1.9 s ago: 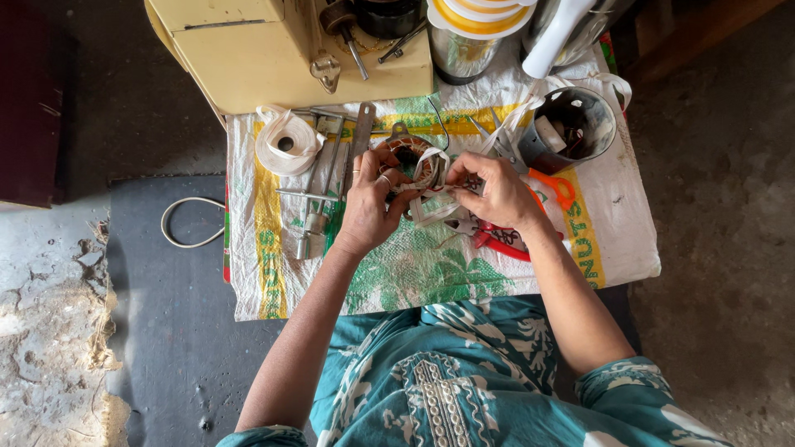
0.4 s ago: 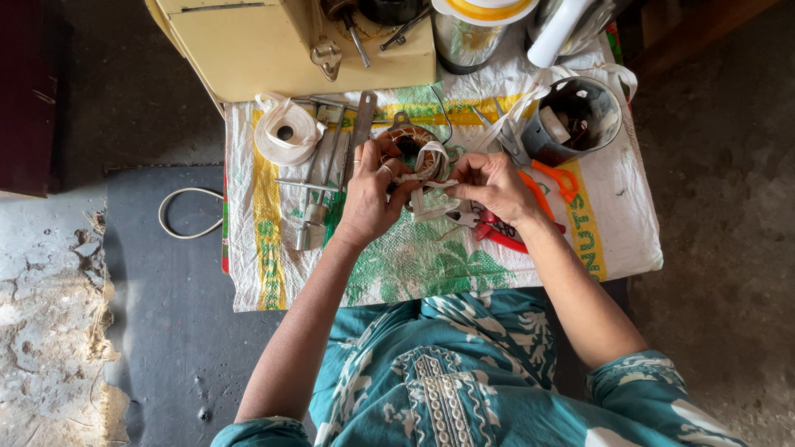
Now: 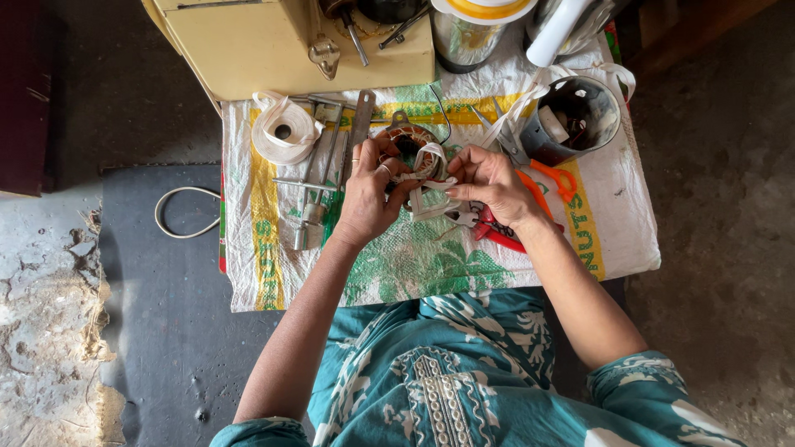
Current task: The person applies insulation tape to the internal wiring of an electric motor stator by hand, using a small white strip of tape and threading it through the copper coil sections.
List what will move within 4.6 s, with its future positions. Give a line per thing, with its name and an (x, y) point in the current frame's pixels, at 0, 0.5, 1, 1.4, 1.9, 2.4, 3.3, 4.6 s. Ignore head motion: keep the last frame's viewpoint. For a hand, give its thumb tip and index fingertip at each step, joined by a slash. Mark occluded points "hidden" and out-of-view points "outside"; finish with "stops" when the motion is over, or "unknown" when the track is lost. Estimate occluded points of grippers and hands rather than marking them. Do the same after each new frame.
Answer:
white insulation tape strip: (434, 187) (437, 183) (439, 185) (440, 180) (447, 176) (436, 183) (432, 184) (439, 176)
right hand: (453, 192)/(454, 175) (466, 180)/(457, 166) (462, 191)/(459, 166) (458, 171)/(459, 139) (475, 157)/(470, 151) (452, 180)/(446, 172) (453, 176)/(455, 168) (462, 162)/(468, 162)

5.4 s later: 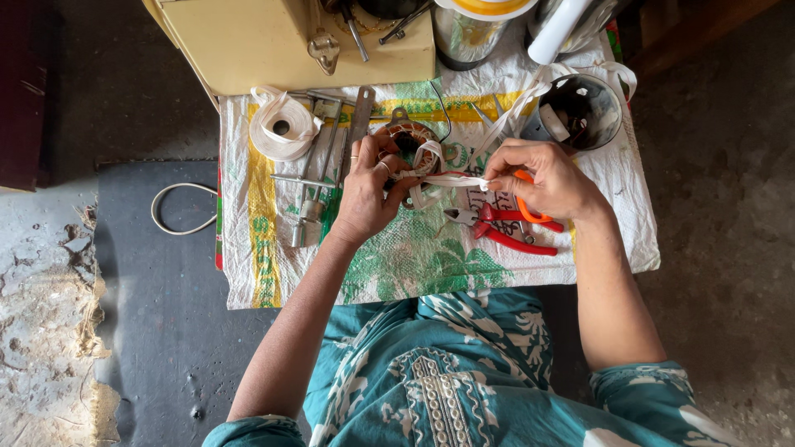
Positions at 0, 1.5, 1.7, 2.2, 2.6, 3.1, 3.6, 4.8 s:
white insulation tape strip: (447, 180) (426, 182) (425, 174) (422, 127) (427, 141) (433, 158) (429, 155) (407, 153)
right hand: (491, 190)/(490, 183) (427, 151)/(425, 133) (430, 151)/(433, 139) (431, 58)/(446, 67) unknown

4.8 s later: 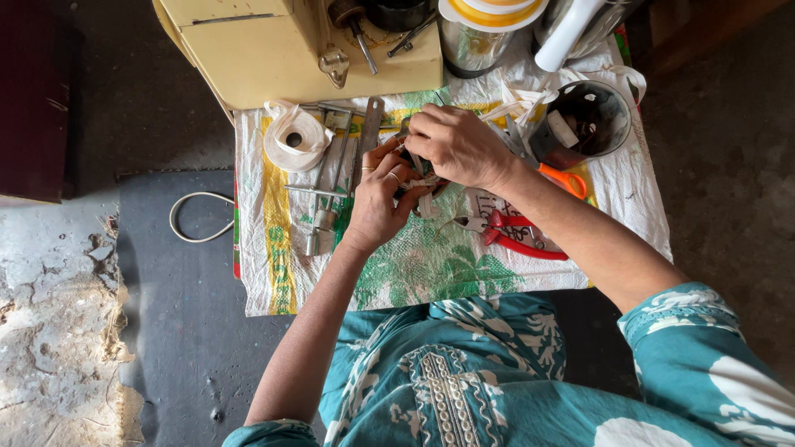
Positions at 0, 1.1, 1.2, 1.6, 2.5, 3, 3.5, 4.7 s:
white insulation tape strip: (419, 161) (418, 139) (420, 139) (436, 144) (425, 154) (420, 159) (422, 150) (415, 90)
left hand: (425, 189)/(416, 178) (423, 191)/(416, 180) (422, 191)/(416, 179) (422, 189)/(416, 179) (425, 190)/(417, 179) (425, 191)/(416, 177) (424, 193)/(414, 178) (424, 193)/(407, 142)
right hand: (419, 140)/(418, 145) (423, 97)/(420, 101) (426, 94)/(423, 94) (434, 214)/(438, 208) (438, 150)/(433, 156) (414, 144)/(421, 141) (409, 122)/(416, 121) (419, 24)/(415, 21)

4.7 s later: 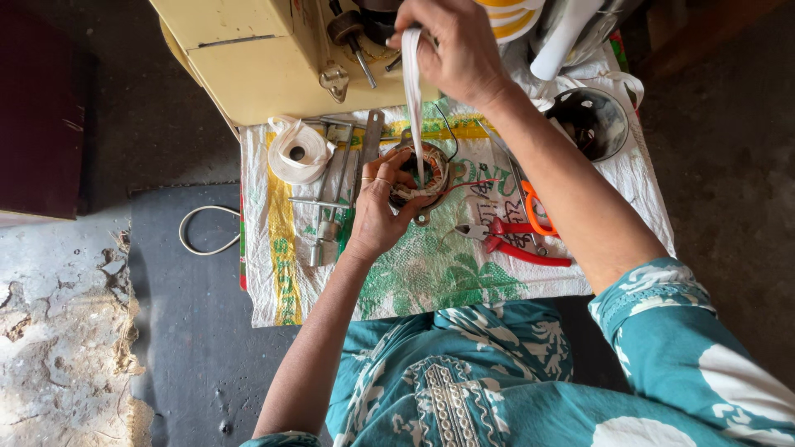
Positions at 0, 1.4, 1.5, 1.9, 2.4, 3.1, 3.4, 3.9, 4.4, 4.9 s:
white insulation tape strip: (414, 99) (415, 160) (413, 161) (406, 156) (414, 155) (411, 146) (418, 151) (417, 150) (420, 152) (421, 156)
left hand: (425, 199)/(406, 150) (426, 197)/(397, 147) (425, 197)/(394, 143) (426, 198)/(387, 138) (423, 200)/(388, 137) (431, 201)/(387, 133) (424, 191)/(403, 151) (425, 185)/(414, 144) (429, 181)/(416, 131) (428, 181)/(414, 139)
right hand: (415, 36)/(411, 33) (410, 145)/(411, 146) (410, 149)/(414, 152) (401, 140)/(398, 135) (422, 183)/(423, 172) (432, 164)/(428, 164) (427, 169)/(430, 167) (422, 169)/(427, 166) (446, 199)/(448, 197) (437, 204)/(441, 201)

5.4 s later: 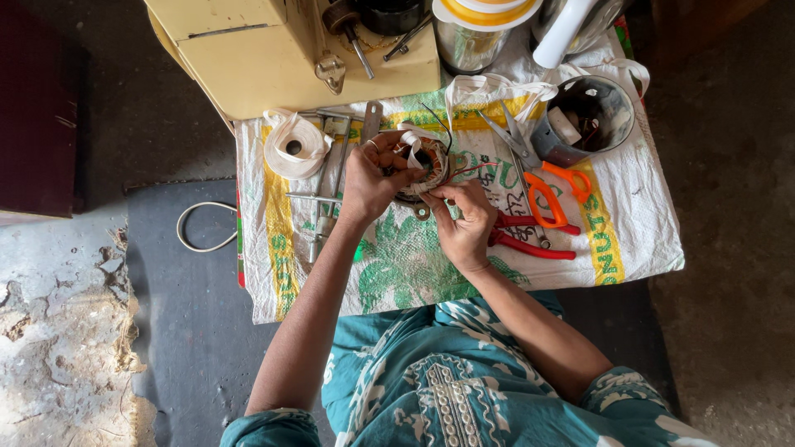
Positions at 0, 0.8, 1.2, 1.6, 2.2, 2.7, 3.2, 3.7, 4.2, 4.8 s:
white insulation tape strip: (412, 150) (416, 154) (423, 168) (422, 176) (427, 181) (424, 187) (418, 190) (417, 184) (415, 183) (409, 175)
left hand: (420, 175)/(408, 136) (420, 176)/(407, 135) (422, 177)/(414, 133) (422, 178)/(415, 134) (422, 174)/(416, 131) (422, 170)/(426, 142) (409, 167)/(430, 158) (398, 158)/(415, 147) (395, 153)/(413, 133) (391, 147)/(375, 133)
right hand: (428, 194)/(434, 194) (431, 194)/(436, 199) (433, 199)/(441, 201) (424, 202)/(433, 199) (433, 204)/(439, 205) (427, 213)/(430, 203) (428, 208)/(429, 206) (428, 204)/(430, 199) stops

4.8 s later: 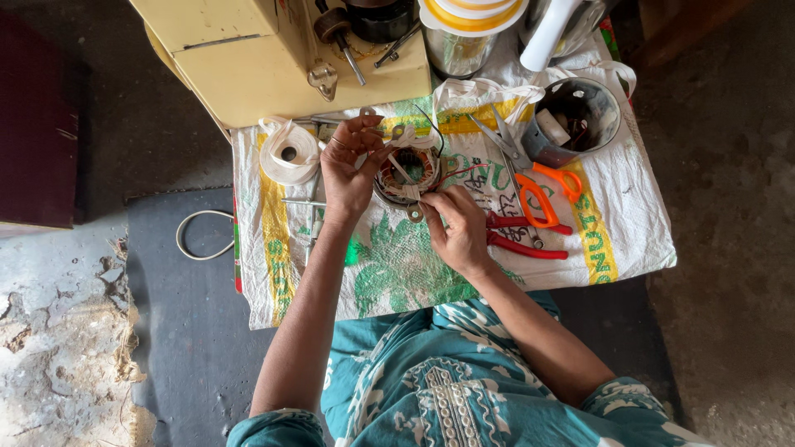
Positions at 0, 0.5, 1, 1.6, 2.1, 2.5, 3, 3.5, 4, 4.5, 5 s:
white insulation tape strip: (405, 178) (407, 152) (410, 148) (412, 145) (406, 147) (405, 150) (400, 149) (404, 149) (401, 152) (408, 146) (408, 146)
left hand: (386, 150)/(370, 137) (402, 167)/(393, 135) (409, 174)/(387, 108) (415, 181)/(411, 131) (407, 178)/(400, 127) (401, 173)/(398, 124) (400, 171)/(387, 122) (391, 166)/(369, 139) (407, 195)/(406, 178) (410, 177)/(349, 161) (411, 181)/(382, 152)
right hand: (427, 203)/(427, 198) (410, 186)/(402, 166) (415, 165)/(414, 160) (415, 155)/(417, 150) (418, 177)/(415, 164) (423, 176)/(414, 156) (418, 169)/(407, 161) (411, 173)/(400, 164) (402, 172)/(414, 165) (404, 165)/(418, 167) (405, 161)/(408, 160)

